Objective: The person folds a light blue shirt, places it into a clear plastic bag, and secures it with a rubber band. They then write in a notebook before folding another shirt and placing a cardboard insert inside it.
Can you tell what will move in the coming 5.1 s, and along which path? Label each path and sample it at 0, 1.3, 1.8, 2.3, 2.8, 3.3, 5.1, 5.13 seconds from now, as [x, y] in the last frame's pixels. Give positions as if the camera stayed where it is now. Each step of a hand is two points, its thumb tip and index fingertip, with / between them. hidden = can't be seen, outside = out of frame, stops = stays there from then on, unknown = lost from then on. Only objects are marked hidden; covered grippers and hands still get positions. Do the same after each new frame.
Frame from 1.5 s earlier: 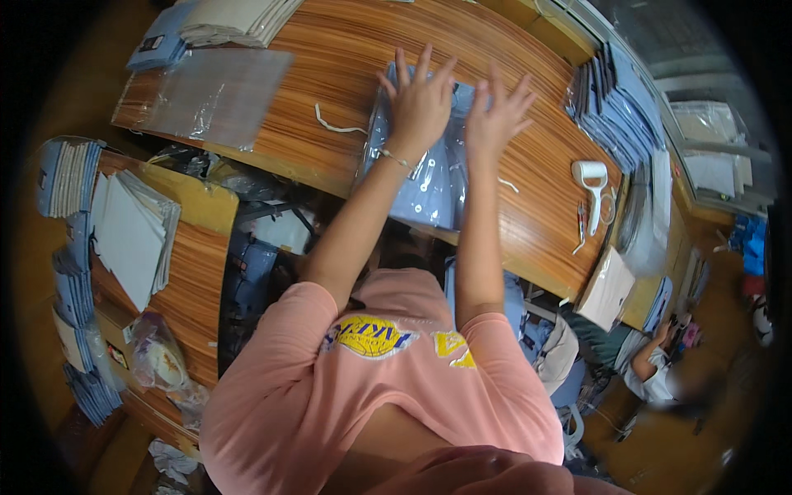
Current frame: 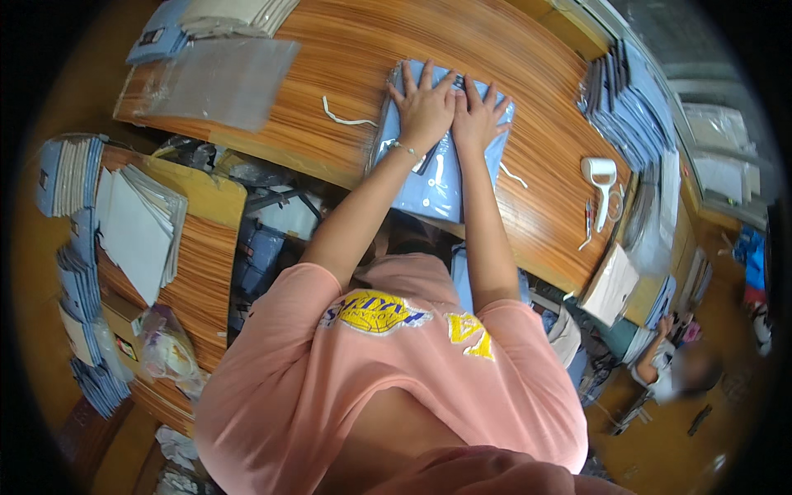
white tying string: [349, 121] [349, 121] [349, 121] [349, 121] [354, 119] hidden [432, 128] [432, 127]
left hand: [454, 93]/[455, 73] [411, 60]/[418, 77] [364, 164]/[371, 155] [353, 169]/[341, 137] [296, 117]/[295, 117] [395, 102]/[400, 113] [467, 146]/[459, 139] [468, 147]/[460, 140]
right hand: [459, 93]/[468, 78] [513, 94]/[481, 103] [496, 204]/[490, 187] [503, 205]/[519, 187] [520, 179]/[521, 177] [512, 156]/[511, 161] [470, 159]/[473, 151] [470, 157]/[475, 150]

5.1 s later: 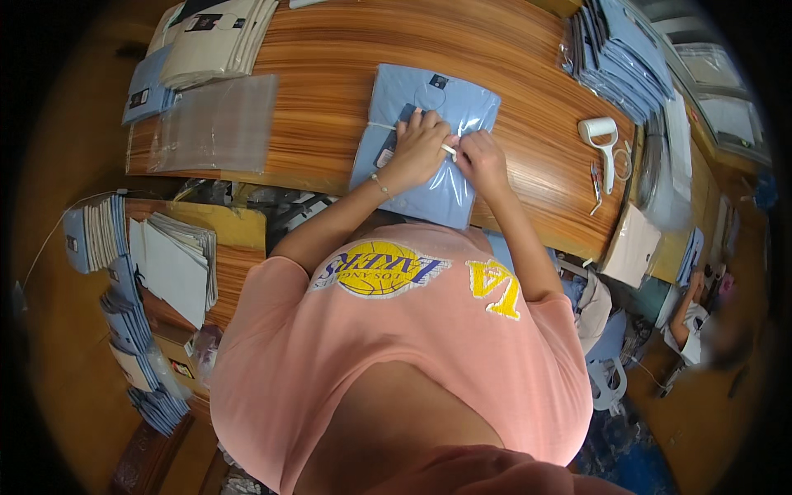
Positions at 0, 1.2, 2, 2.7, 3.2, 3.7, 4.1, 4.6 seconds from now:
stack of bagged light blue shirts: [424, 145] [442, 139] stops
white tying string: [408, 134] [439, 127] [435, 116] [455, 121] [467, 118] stops
left hand: [453, 140]/[445, 134] [453, 115]/[452, 140] [465, 160]/[465, 148] [484, 150]/[481, 148] [485, 153]/[480, 152] [480, 150]/[478, 152] [478, 160]/[486, 153] [478, 149]/[489, 144]
right hand: [457, 148]/[460, 142] [477, 152]/[475, 155] [473, 161]/[467, 158] [484, 162]/[476, 166] [494, 148]/[491, 149] [474, 178]/[475, 180] [486, 156]/[482, 154] [476, 151]/[474, 141]

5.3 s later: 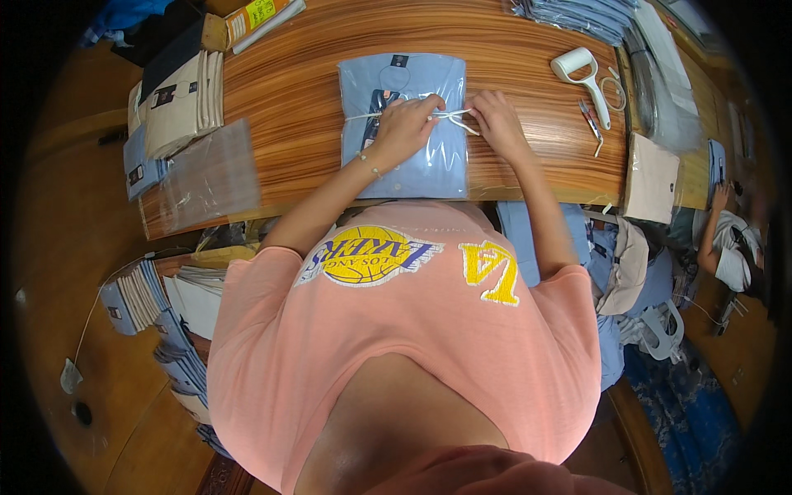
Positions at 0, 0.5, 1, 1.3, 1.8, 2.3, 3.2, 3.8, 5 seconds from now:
stack of bagged light blue shirts: [405, 126] [405, 125] [415, 127] [412, 127] [416, 94] [472, 89] [495, 85] stops
white tying string: [441, 114] [434, 114] [449, 130] [506, 73] stops
notebook with orange cover: [264, 19] [264, 19] [264, 19] [264, 19] [264, 19] [264, 19] [272, 16] [335, 95] [328, 102]
left hand: [438, 118]/[440, 112] [435, 133]/[432, 102] [440, 145]/[436, 109] [392, 107]/[376, 76] [366, 140]/[357, 110] [412, 80]/[397, 61] [274, 38]/[283, 26] [306, 107]/[301, 89] [285, 122]/[270, 113]
right hand: [472, 112]/[470, 109] [458, 113]/[460, 106] [470, 129]/[466, 121] [488, 111]/[488, 105] [457, 135]/[472, 102] [517, 87]/[526, 76] [394, 114]/[396, 92] [387, 88]/[394, 71] [357, 110]/[361, 106]

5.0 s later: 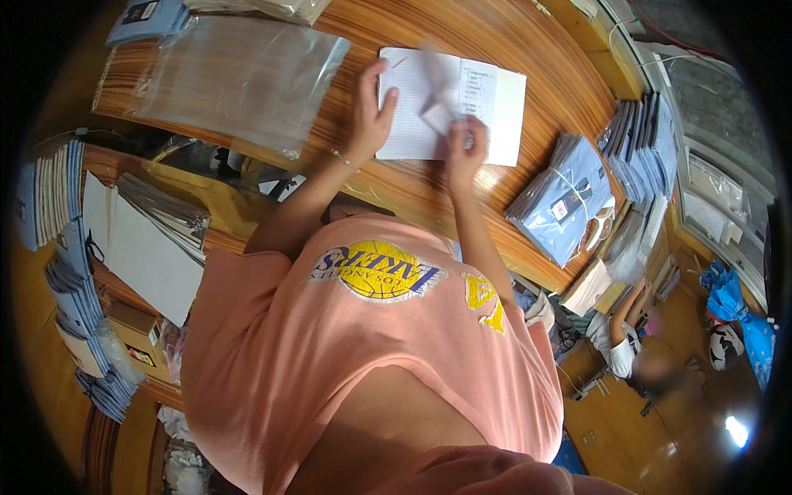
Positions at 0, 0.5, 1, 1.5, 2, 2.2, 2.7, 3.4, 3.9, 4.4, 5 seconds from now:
left hand: [401, 92]/[391, 69] [456, 157]/[467, 141] [474, 150]/[480, 121] [111, 215]/[82, 216] [138, 316]/[133, 318] [134, 336]/[130, 341] [81, 262]/[67, 271] [404, 129]/[403, 93] [385, 126]/[368, 94] [354, 227]/[341, 213] [434, 170]/[425, 160]
right hand: [456, 129]/[461, 128] [492, 117]/[506, 109] [500, 136]/[523, 131] [505, 119]/[524, 113] [499, 106]/[515, 93] [502, 109]/[519, 99] [497, 131]/[514, 119] [495, 129]/[517, 123] [482, 146]/[510, 132] [435, 148]/[455, 115] [439, 139]/[456, 110]

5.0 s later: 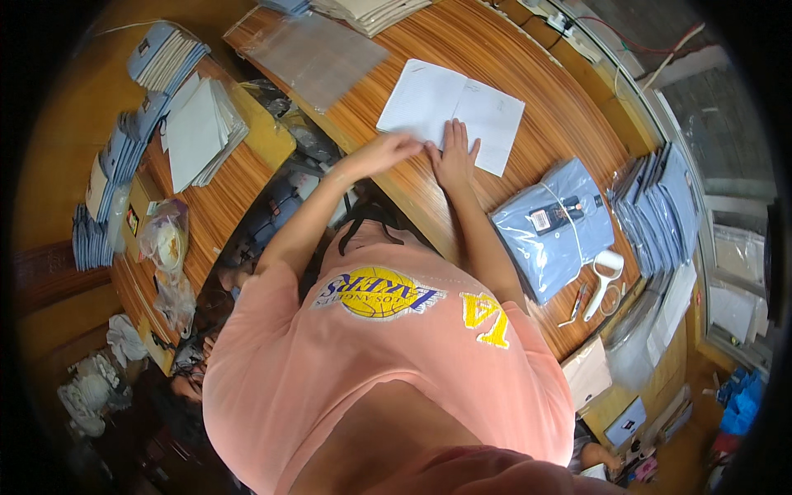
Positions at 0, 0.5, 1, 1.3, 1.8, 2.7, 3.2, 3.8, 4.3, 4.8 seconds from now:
notebook with orange cover: [452, 115] [450, 116] [451, 118] [451, 119] [456, 127] [450, 136] [441, 135] [438, 138] [442, 133] [432, 126]
left hand: [415, 151]/[414, 150] [459, 122]/[461, 94] [430, 96]/[423, 71] [412, 89]/[396, 71] [432, 89]/[435, 93] [451, 143]/[456, 117] [441, 133]/[441, 93] [436, 131]/[447, 116] [378, 86]/[377, 70] [433, 135]/[444, 116]
right hand: [434, 140]/[455, 122] [456, 146]/[472, 132] [450, 149]/[464, 135] [447, 145]/[459, 130] [456, 123]/[456, 121] [491, 152]/[482, 148] [486, 152]/[477, 148] [488, 161]/[480, 160] [436, 149]/[451, 132] [468, 144]/[467, 142]

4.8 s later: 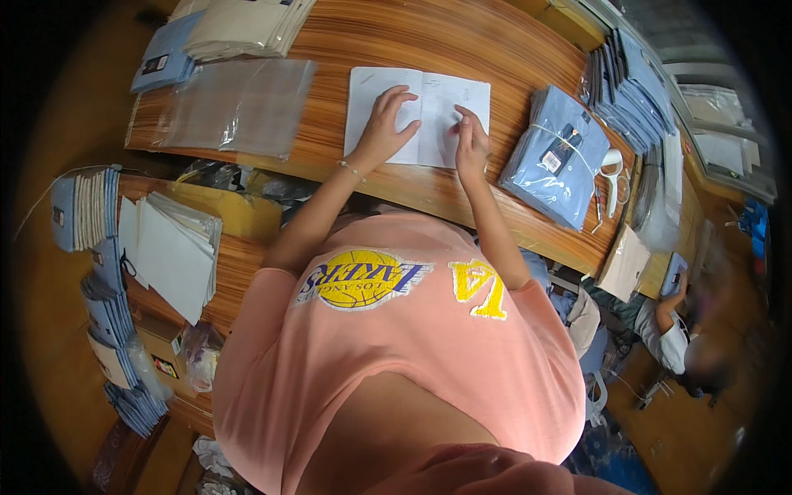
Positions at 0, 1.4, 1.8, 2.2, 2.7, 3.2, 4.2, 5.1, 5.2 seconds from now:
notebook with orange cover: [417, 118] [417, 120] [417, 120] [417, 120] [417, 120] [417, 124] [453, 94] outside outside
pen: hidden [511, 106] [502, 108] [502, 110] [502, 110] [420, 101] hidden hidden hidden
left hand: [423, 127]/[426, 104] [423, 153]/[434, 128] [424, 154]/[436, 129] [426, 155]/[436, 129] [425, 156]/[435, 130] [352, 129]/[338, 116] [475, 130]/[480, 90] [539, 120]/[512, 94] [544, 125]/[512, 102]
right hand: [458, 120]/[453, 116] [486, 92]/[485, 92] [477, 101]/[479, 101] [477, 104]/[479, 104] [480, 102]/[482, 103] [428, 131]/[433, 117] [492, 230]/[492, 234] [593, 200]/[592, 197] [586, 185]/[582, 182]

